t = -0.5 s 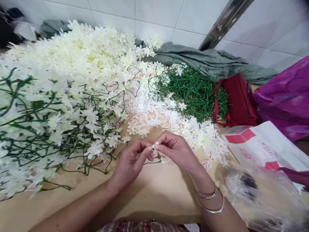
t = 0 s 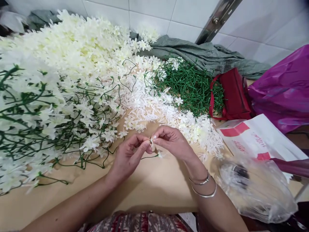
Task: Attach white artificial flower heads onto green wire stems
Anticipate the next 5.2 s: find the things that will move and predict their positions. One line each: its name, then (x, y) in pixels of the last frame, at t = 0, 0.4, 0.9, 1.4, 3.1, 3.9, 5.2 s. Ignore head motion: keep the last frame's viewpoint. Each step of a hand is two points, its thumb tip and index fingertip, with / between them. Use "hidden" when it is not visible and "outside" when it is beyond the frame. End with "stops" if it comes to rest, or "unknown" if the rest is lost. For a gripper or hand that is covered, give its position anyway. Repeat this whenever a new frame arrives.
left hand: (149, 141)/(149, 146) (151, 144)/(152, 146) (152, 146)/(152, 150) (152, 145)/(153, 147) (132, 154)/(137, 138) (154, 154)/(161, 150) (147, 145)/(149, 138)
right hand: (151, 141)/(154, 143) (153, 144)/(156, 142) (151, 147)/(157, 146) (152, 147)/(156, 143) (150, 140)/(152, 140) (173, 101)/(172, 102) (159, 139)/(156, 139)

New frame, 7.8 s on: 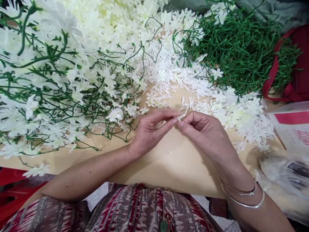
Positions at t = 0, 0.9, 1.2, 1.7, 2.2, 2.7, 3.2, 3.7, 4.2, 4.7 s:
small white flower head: (179, 119) (177, 117) (176, 116) (180, 118) (205, 103) (172, 127) (188, 106) (191, 103) (190, 100) (203, 104)
left hand: (177, 122)/(182, 116) (175, 120)/(177, 117) (175, 120)/(173, 117) (176, 122)/(178, 121) (182, 138)/(189, 138) (157, 116)/(162, 106) (172, 120)/(175, 108) (183, 57)/(181, 43) (195, 32)/(193, 34) (182, 99)/(177, 99)
right hand: (174, 124)/(186, 132) (177, 121)/(180, 124) (178, 119)/(178, 122) (180, 119)/(179, 117) (202, 105)/(204, 106) (173, 127)/(174, 129) (188, 107)/(187, 108) (192, 103)/(190, 105) (192, 102)/(190, 104) (202, 104)/(202, 105)

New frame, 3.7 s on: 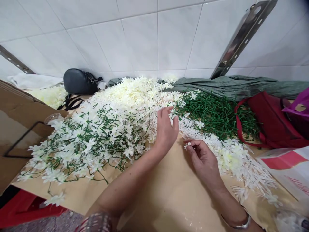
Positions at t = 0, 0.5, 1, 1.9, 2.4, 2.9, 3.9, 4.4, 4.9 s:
forked green wire stem: hidden hidden (177, 144) (181, 155) (183, 160) (184, 162) (185, 163) (184, 160) (182, 164)
small white flower head: (187, 146) (187, 143) (193, 147) (188, 155) (186, 157) (186, 157) (187, 157) (187, 157) (184, 158)
left hand: (175, 118)/(173, 111) (179, 107)/(178, 108) (176, 143)/(174, 142) (180, 152)/(180, 154) (182, 155)/(181, 158) (183, 157)/(183, 162) (185, 157)/(184, 160) (183, 158)/(183, 158) (182, 156)/(181, 159)
right hand: (188, 146)/(188, 147) (188, 145)/(188, 146) (191, 147)/(193, 148) (184, 153)/(186, 154) (183, 156)/(185, 158) (182, 156)/(185, 158) (182, 155)/(187, 157) (182, 156)/(186, 154) (179, 154)/(185, 157)

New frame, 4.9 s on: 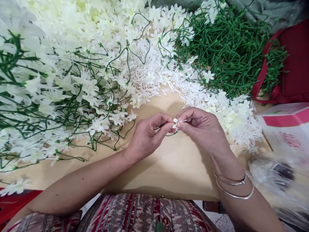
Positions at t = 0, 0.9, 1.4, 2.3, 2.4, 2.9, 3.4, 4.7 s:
forked green wire stem: (172, 130) (167, 148) stops
small white flower head: (175, 124) (181, 150) stops
small white flower head: hidden (218, 94) (175, 117) (165, 110) (166, 109) (175, 116) (180, 115) (180, 115)
left hand: (177, 125)/(173, 127) (180, 134)/(180, 131) (175, 122)/(174, 119) (166, 110)/(164, 105) (167, 111)/(165, 106) (175, 118)/(174, 116) (174, 122)/(179, 117) (176, 119)/(177, 117)
right hand: (172, 123)/(179, 124) (218, 99)/(214, 97) (175, 121)/(176, 117) (184, 115)/(184, 116) (184, 116)/(182, 115) (176, 119)/(180, 122) (178, 118)/(186, 114) (179, 116)/(180, 110)

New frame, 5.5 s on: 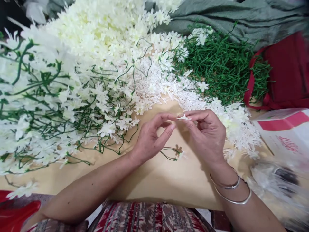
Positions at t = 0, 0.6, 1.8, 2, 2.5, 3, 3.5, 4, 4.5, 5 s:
forked green wire stem: (169, 153) (169, 153) (169, 153) (169, 153) (169, 153) (169, 153) (169, 153) (181, 158) (168, 131) (170, 134)
small white flower head: (183, 155) (183, 155) (183, 155) (183, 155) (183, 155) (183, 155) (183, 155) (188, 165) (176, 134) (175, 138)
small white flower head: (183, 118) (180, 116) (179, 116) (179, 115) (185, 112) (186, 112) (192, 107) (193, 108) (185, 127) (176, 132)
left hand: (174, 127)/(176, 121) (172, 128)/(175, 125) (171, 129)/(174, 128) (171, 129)/(175, 127) (171, 129)/(174, 128) (177, 138)/(179, 129) (179, 148)/(178, 143) (183, 153)/(181, 153) (170, 126)/(164, 129) (171, 130)/(169, 131)
right hand: (182, 119)/(185, 122) (182, 118)/(181, 118) (180, 118)/(179, 118) (181, 118)/(180, 118) (186, 114)/(186, 115) (186, 113)/(187, 113) (192, 110)/(193, 110) (193, 109)/(195, 109) (182, 127)/(182, 126) (173, 132)/(179, 131)

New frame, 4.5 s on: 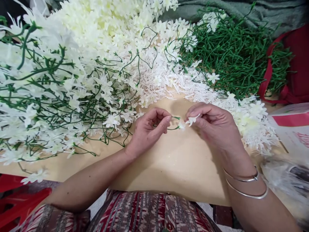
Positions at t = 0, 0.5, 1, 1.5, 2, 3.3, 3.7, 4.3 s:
forked green wire stem: (173, 123) (173, 127) (173, 128) (173, 125) (174, 125) (151, 98) hidden hidden
small white flower head: (182, 127) (181, 131) (178, 134) (179, 135) (181, 130) (159, 104) hidden hidden
small white flower head: (192, 120) (182, 124) (180, 126) (179, 124) (183, 122) (156, 97) hidden hidden
left hand: (177, 117)/(170, 121) (177, 123)/(174, 124) (178, 126)/(175, 130) (179, 125)/(175, 129) (176, 123)/(176, 124) (136, 104)/(134, 93) (162, 134)/(167, 102) (165, 119)/(176, 103)
right hand: (189, 119)/(189, 118) (179, 124)/(185, 124) (177, 125)/(182, 127) (176, 124)/(181, 126) (178, 125)/(182, 120) (186, 116)/(188, 113) (202, 104)/(200, 107) (195, 108)/(193, 112)

